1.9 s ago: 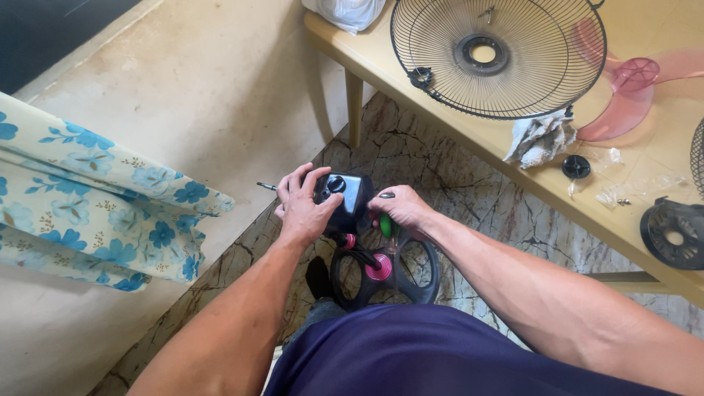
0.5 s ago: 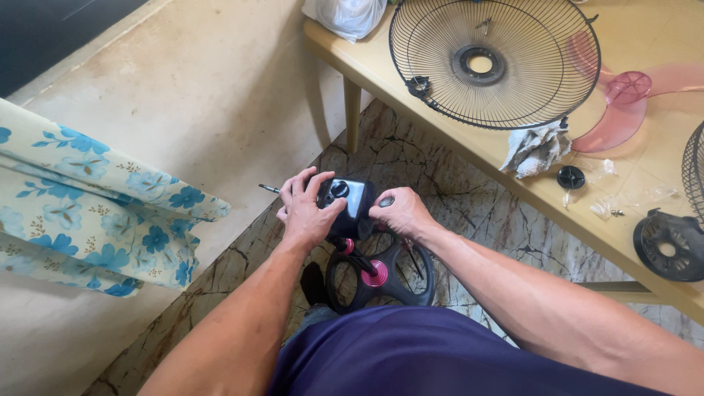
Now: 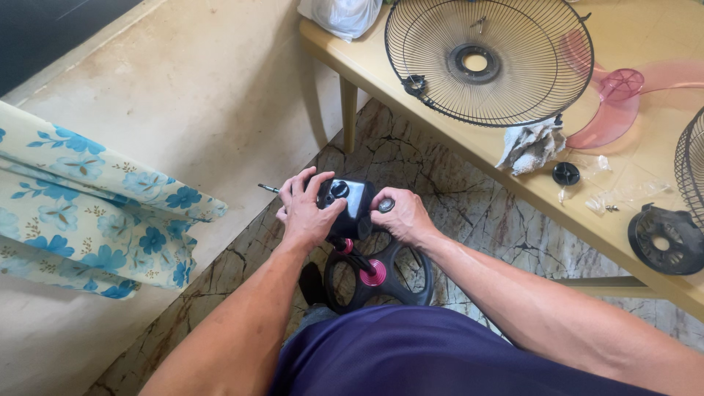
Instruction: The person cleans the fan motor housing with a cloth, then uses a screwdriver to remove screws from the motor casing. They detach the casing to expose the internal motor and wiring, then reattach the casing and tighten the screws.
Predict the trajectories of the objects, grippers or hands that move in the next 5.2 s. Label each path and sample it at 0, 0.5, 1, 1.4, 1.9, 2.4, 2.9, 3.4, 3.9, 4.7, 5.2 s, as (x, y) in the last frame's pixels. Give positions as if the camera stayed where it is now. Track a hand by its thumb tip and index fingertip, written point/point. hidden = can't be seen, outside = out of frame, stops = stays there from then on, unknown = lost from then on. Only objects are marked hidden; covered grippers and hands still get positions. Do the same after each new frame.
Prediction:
black motor casing with knobs: (347, 207) (348, 208) (353, 210) (356, 211) (354, 212) (353, 210) (355, 211) (356, 212) (360, 211) (399, 235) (424, 248)
green-handled screwdriver: (394, 236) (394, 235) (400, 241) (405, 246) (405, 249) (405, 249) (404, 248) (405, 249) (427, 254) (478, 255) (506, 275)
small dark screw: hidden hidden hidden hidden hidden hidden hidden hidden (404, 220) (466, 212) (492, 231)
metal fan motor with shaft: (294, 196) (295, 197) (298, 198) (300, 198) (300, 198) (298, 197) (301, 197) (302, 199) (303, 198) (341, 228) (364, 248)
left hand: (345, 207)/(332, 179) (346, 210)/(334, 181) (350, 213)/(339, 182) (352, 212)/(340, 183) (351, 212)/(339, 183) (350, 211)/(339, 183) (353, 211)/(341, 183) (353, 213)/(341, 183) (355, 210)/(344, 183) (405, 238)/(384, 208) (432, 251)/(403, 223)
right hand: (374, 216)/(375, 209) (373, 214)/(376, 212) (379, 221)/(379, 214) (381, 218)/(381, 218) (379, 221)/(381, 218) (378, 219)/(380, 218) (382, 224)/(380, 217) (378, 222)/(379, 220) (410, 223)/(403, 218) (467, 217)/(465, 215) (490, 237)/(486, 233)

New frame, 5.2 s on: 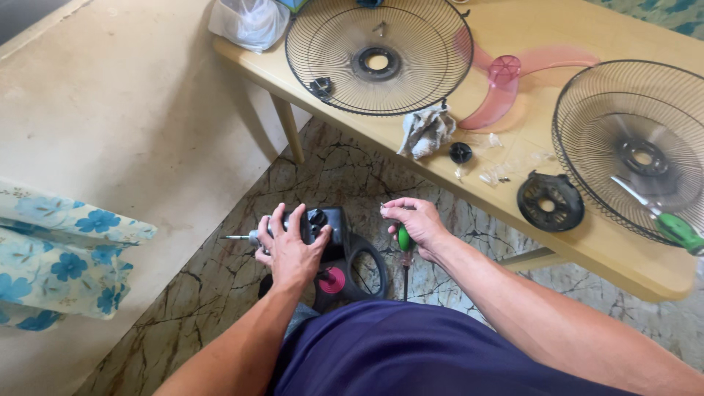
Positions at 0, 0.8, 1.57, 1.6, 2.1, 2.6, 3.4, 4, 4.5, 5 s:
black motor casing with knobs: (324, 231) (367, 236) (368, 237) (370, 235) (357, 238) (359, 234) (362, 243) (362, 248) (371, 246) (368, 246)
green-handled screwdriver: (405, 245) (449, 241) (472, 195) (472, 193) (486, 173) (486, 180) (490, 189) (477, 200) (511, 166) (506, 158)
small dark screw: (383, 206) (431, 196) (462, 159) (462, 157) (475, 142) (466, 141) stops
metal fan motor with shaft: (264, 238) (307, 247) (316, 241) (317, 240) (310, 239) (314, 236) (316, 245) (317, 249) (314, 243) (310, 243)
left hand: (330, 232)/(304, 210) (378, 241)/(344, 215) (396, 239)/(376, 194) (399, 236)/(379, 192) (397, 225)/(377, 191) (400, 218)/(383, 187) (390, 224)/(375, 197) (400, 210)/(395, 195) (365, 211)/(358, 194) (371, 215)/(362, 193)
right hand: (384, 212)/(385, 209) (432, 203)/(433, 201) (467, 159)/(468, 160) (465, 157)/(467, 158) (480, 139)/(483, 138) (482, 143)/(483, 147) (500, 152)/(500, 162) (507, 185)/(492, 194) (524, 175)/(512, 181) (493, 164)/(494, 173)

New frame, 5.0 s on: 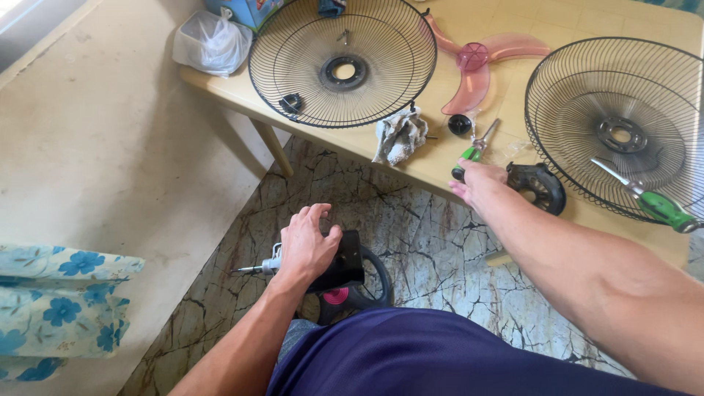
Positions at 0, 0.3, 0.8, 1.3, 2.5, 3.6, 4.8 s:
black motor casing with knobs: (338, 259) (335, 262) (326, 262) (322, 262) (321, 253) (344, 261) (355, 271)
metal fan motor with shaft: (278, 263) (274, 268) (266, 272) (260, 273) (274, 273) (284, 263) (289, 262)
left hand: (337, 228)/(327, 207) (324, 234)/(314, 214) (315, 290)/(297, 226) (295, 302)/(285, 233) (289, 296)/(277, 243) (292, 294)/(274, 246) (300, 292)/(275, 251)
right hand: (462, 160)/(466, 168) (467, 158)/(469, 170) (442, 181)/(449, 190) (340, 237)/(349, 244) (337, 226)/(342, 230) (370, 245)/(365, 252) (385, 266)/(385, 267)

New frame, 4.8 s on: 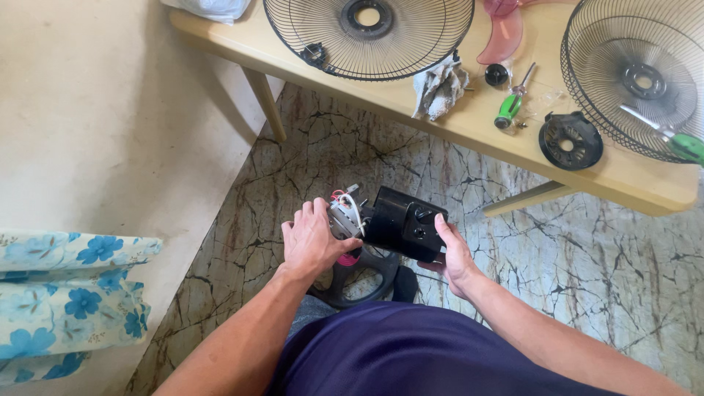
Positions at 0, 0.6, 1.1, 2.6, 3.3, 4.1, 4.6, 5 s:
black motor casing with knobs: (405, 224) (406, 229) (397, 217) (392, 232) (395, 228) (398, 218) (396, 224) (393, 227)
metal fan motor with shaft: (343, 218) (334, 229) hidden (333, 223) (327, 226) hidden hidden hidden
left hand: (359, 247)/(326, 208) (381, 219)/(369, 201) (360, 203)/(366, 212) (371, 211)/(366, 222) (373, 218)/(360, 220) (383, 259)/(376, 185) (379, 256)/(380, 189) (374, 255)/(384, 195)
right hand: (442, 216)/(431, 220) (440, 218)/(432, 215) (430, 201)/(427, 193) (419, 225)/(427, 210) (424, 223)/(426, 215) (459, 210)/(434, 217) (417, 225)/(385, 227) (401, 224)/(381, 207)

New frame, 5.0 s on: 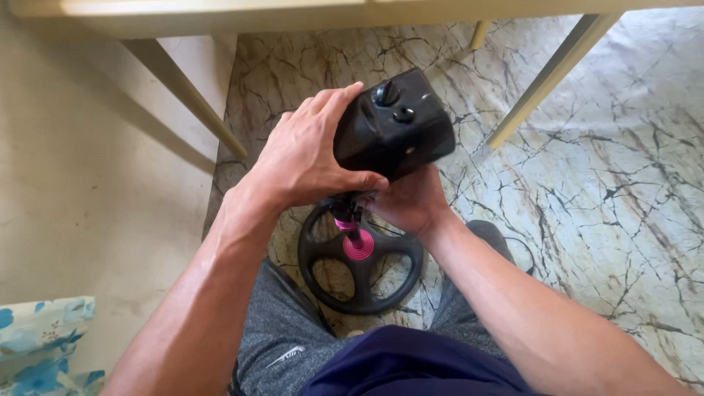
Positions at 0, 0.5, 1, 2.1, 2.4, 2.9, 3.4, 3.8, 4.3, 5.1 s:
black motor casing with knobs: (392, 128) (389, 153) (382, 135) (382, 105) (393, 106) (414, 105) (383, 89) (369, 81) (395, 98) (395, 89)
metal fan motor with shaft: hidden hidden hidden (342, 173) (342, 173) (342, 162) (338, 162) (332, 156) (340, 154) (342, 152)
left hand: (380, 189)/(354, 84) (375, 197)/(357, 107) (386, 176)/(330, 100) (391, 145)/(323, 77) (393, 149)/(335, 83) (408, 152)/(371, 64) (399, 120)/(317, 59) (379, 80)/(305, 68) (392, 88)/(335, 84) (346, 106)/(317, 92)
right hand: (404, 138)/(365, 129) (384, 172)/(370, 167) (381, 174)/(374, 175) (398, 159)/(380, 153) (386, 164)/(375, 150) (387, 152)/(384, 153) (383, 146)/(373, 145) (380, 138)/(369, 137) (409, 150)/(394, 140) (441, 89)/(407, 118)

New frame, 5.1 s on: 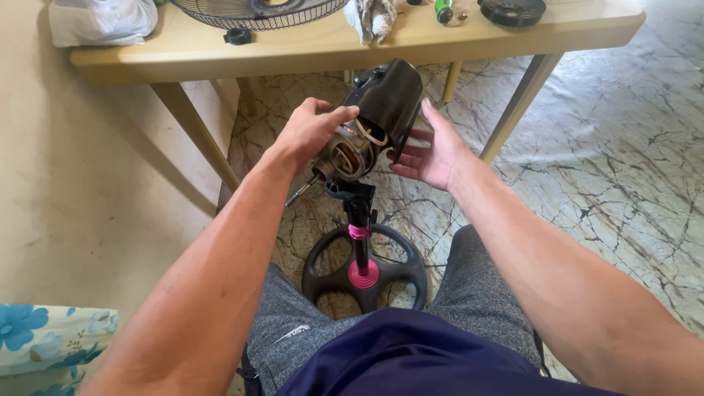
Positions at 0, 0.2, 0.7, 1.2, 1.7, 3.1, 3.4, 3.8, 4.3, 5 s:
black motor casing with knobs: (388, 102) (391, 106) (387, 108) (388, 110) (390, 113) (393, 113) (396, 115) (398, 114) (401, 117) (406, 117)
left hand: (354, 108)/(328, 107) (355, 110)/(336, 112) (365, 142)/(336, 116) (368, 140)/(342, 107) (370, 141)/(336, 103) (368, 128)/(357, 105) (371, 124)/(364, 117) (379, 116)/(358, 123) (379, 119)/(365, 117) (376, 114)/(375, 112)
right hand: (423, 102)/(398, 132) (403, 87)/(391, 116) (391, 82)/(381, 116) (389, 76)/(377, 113) (398, 77)/(377, 114) (416, 95)/(384, 132) (414, 99)/(376, 131) (418, 101)/(377, 139) (419, 104)/(380, 133) (416, 100)/(413, 115)

